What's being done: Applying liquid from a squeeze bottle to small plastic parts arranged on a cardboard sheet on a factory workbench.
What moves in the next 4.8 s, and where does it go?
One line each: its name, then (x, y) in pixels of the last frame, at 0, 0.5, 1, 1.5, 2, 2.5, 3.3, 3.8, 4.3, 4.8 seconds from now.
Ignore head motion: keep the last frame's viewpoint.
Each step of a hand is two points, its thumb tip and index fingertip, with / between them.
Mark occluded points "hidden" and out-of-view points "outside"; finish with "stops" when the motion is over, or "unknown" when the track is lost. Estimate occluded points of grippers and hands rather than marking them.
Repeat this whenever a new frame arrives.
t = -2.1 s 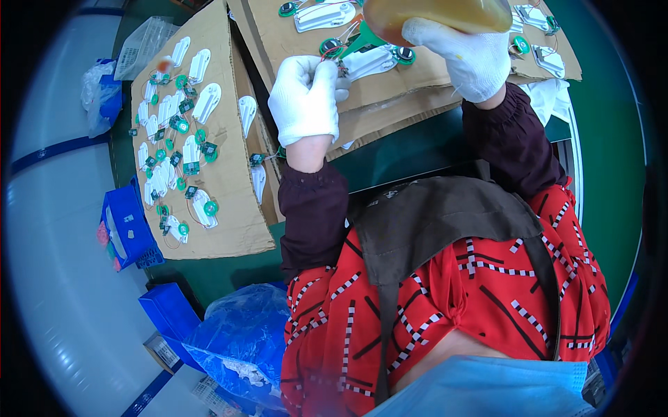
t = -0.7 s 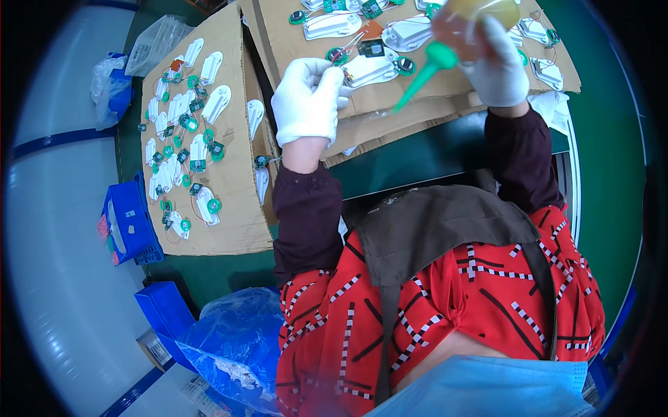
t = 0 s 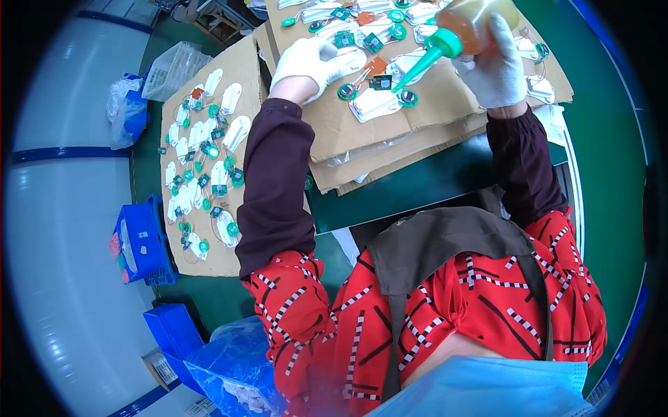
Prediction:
squeeze bottle with green nozzle: (470, 26) (446, 0) (438, 12) (456, 17) (400, 23) (401, 27) (412, 27) (540, 16) outside outside
white plastic part with wires: (344, 63) (353, 69) (360, 79) (356, 68) (365, 68) (369, 71) (373, 71) (377, 64) stops
white plastic part with wires: (339, 31) (339, 31) (339, 31) (339, 31) (339, 31) (339, 31) (339, 31) (339, 31) (360, 38) (358, 34)
left hand: (349, 62)/(329, 54) (335, 65)/(327, 59) (341, 66)/(333, 63) (331, 61)/(327, 64) (328, 63)/(325, 65) (328, 64)/(327, 64) (331, 63)/(328, 65) (317, 34)/(313, 28) (356, 45)/(345, 44) (329, 33)/(327, 31)
right hand: (503, 28)/(467, 9) outside (427, 16)/outside (454, 18)/outside (379, 38)/(384, 0) (384, 42)/(381, 8) (393, 37)/(394, 7) (563, 23)/(529, 0) outside outside

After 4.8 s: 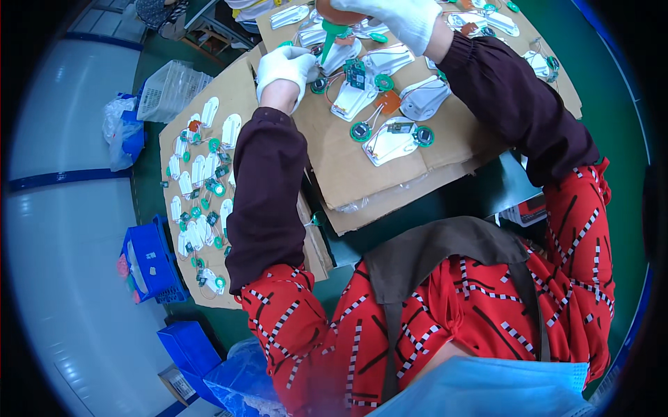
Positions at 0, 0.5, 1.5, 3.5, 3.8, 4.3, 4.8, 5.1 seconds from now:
squeeze bottle with green nozzle: (341, 9) (332, 21) (345, 28) outside outside outside outside (318, 3)
white plastic part with wires: (340, 56) (345, 61) (347, 63) (354, 70) stops
white plastic part with wires: (312, 34) (312, 34) (312, 34) (324, 41) (322, 45) (328, 46) (332, 41) (333, 41)
left hand: (312, 58)/(310, 54) (313, 60)/(310, 58) (318, 61)/(311, 60) (305, 36)/(297, 38) (296, 44)/(290, 44) (306, 43)/(292, 45) (304, 36)/(303, 39) (303, 43)/(298, 45)
right hand: outside (326, 19)/outside (332, 7)/outside outside outside outside outside outside

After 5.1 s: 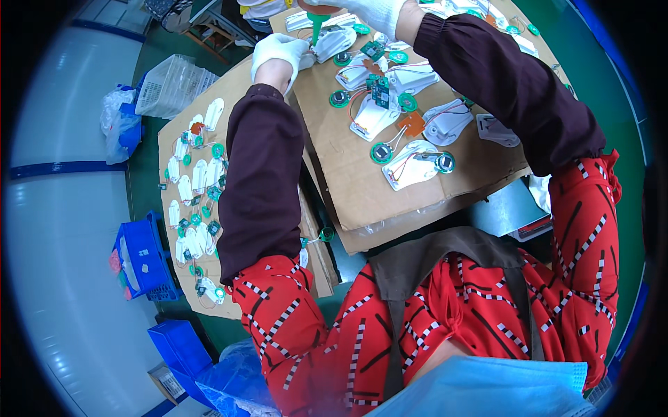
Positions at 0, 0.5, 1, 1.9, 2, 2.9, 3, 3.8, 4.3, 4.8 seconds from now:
squeeze bottle with green nozzle: (322, 5) (324, 15) (336, 16) outside outside outside outside outside outside outside
white plastic part with wires: (300, 22) (300, 22) (300, 22) (300, 22) (305, 23) (309, 20) (309, 21) (316, 20) stops
left hand: (305, 44)/(299, 45) (307, 43)/(302, 44) (310, 43)/(306, 45) (280, 21)/(281, 13) (294, 20)/(296, 9) (287, 20)/(284, 21) stops
right hand: outside (309, 6)/outside (320, 7)/outside unknown

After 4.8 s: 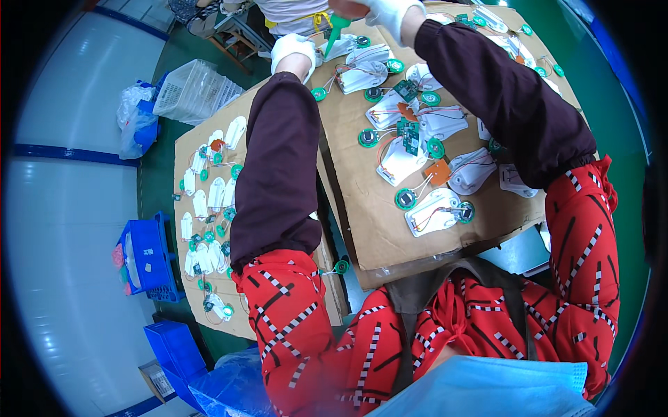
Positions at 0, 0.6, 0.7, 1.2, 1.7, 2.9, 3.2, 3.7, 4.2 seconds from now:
squeeze bottle with green nozzle: (350, 7) outside outside outside outside (391, 0) (395, 4) (433, 2) (635, 146)
left hand: (310, 40)/(309, 41) (375, 52)/(365, 46) (372, 54)/(363, 48) (361, 54)/(354, 47) (367, 32)/(357, 23) (372, 48)/(354, 37) (368, 50)/(354, 37) (371, 49)/(354, 34) (353, 19)/(339, 4)
right hand: outside outside outside outside (391, 2)/outside (378, 14)/outside (380, 17)/outside outside unknown

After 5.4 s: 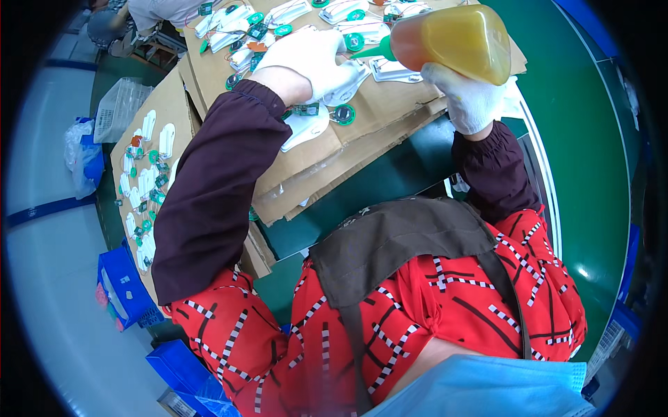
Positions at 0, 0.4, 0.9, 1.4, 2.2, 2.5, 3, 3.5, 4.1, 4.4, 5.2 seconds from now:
squeeze bottle with green nozzle: (449, 44) (442, 46) (441, 48) (446, 62) (432, 56) (432, 64) (452, 85) (443, 85) (433, 68) (434, 82) (432, 84)
white plastic part with wires: (347, 83) (345, 86) (344, 84) (341, 85) (340, 84) (340, 85) (339, 85) stops
left hand: (353, 64)/(338, 48) (361, 74)/(334, 53) (359, 72)/(333, 53) (355, 73)/(331, 54) (350, 72)/(335, 46) (351, 75)/(334, 47) (354, 69)/(333, 45) (350, 70)/(330, 46) stops
right hand: (424, 65)/(431, 39) (417, 71)/(422, 46) (414, 78)/(420, 43) (414, 93)/(425, 56) (412, 71)/(414, 32) (402, 78)/(417, 35) (410, 112)/(430, 60) (405, 116)/(425, 56) (411, 102)/(419, 47) (403, 102)/(405, 48) (402, 117)/(411, 53)

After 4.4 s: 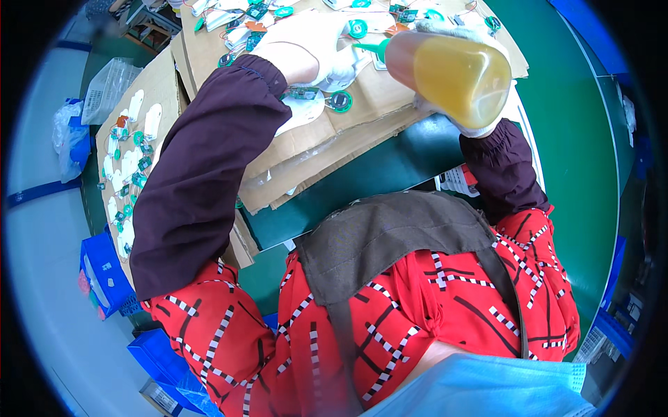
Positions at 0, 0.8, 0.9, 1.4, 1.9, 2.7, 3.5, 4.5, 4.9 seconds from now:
squeeze bottle with green nozzle: (449, 73) (448, 74) (452, 76) (461, 86) (471, 88) (573, 83) (533, 6) outside outside
left hand: (355, 56)/(344, 30) (356, 55)/(341, 32) (358, 55)/(343, 33) (359, 54)/(344, 30) (365, 56)/(345, 31) (307, 2)/outside (301, 15)/(294, 11) outside (316, 15)/outside
right hand: (414, 90)/(424, 36) (414, 105)/(430, 42) (416, 104)/(435, 45) (419, 117)/(449, 51) (435, 117)/(465, 58) (593, 100)/(567, 62) (558, 15)/outside outside outside

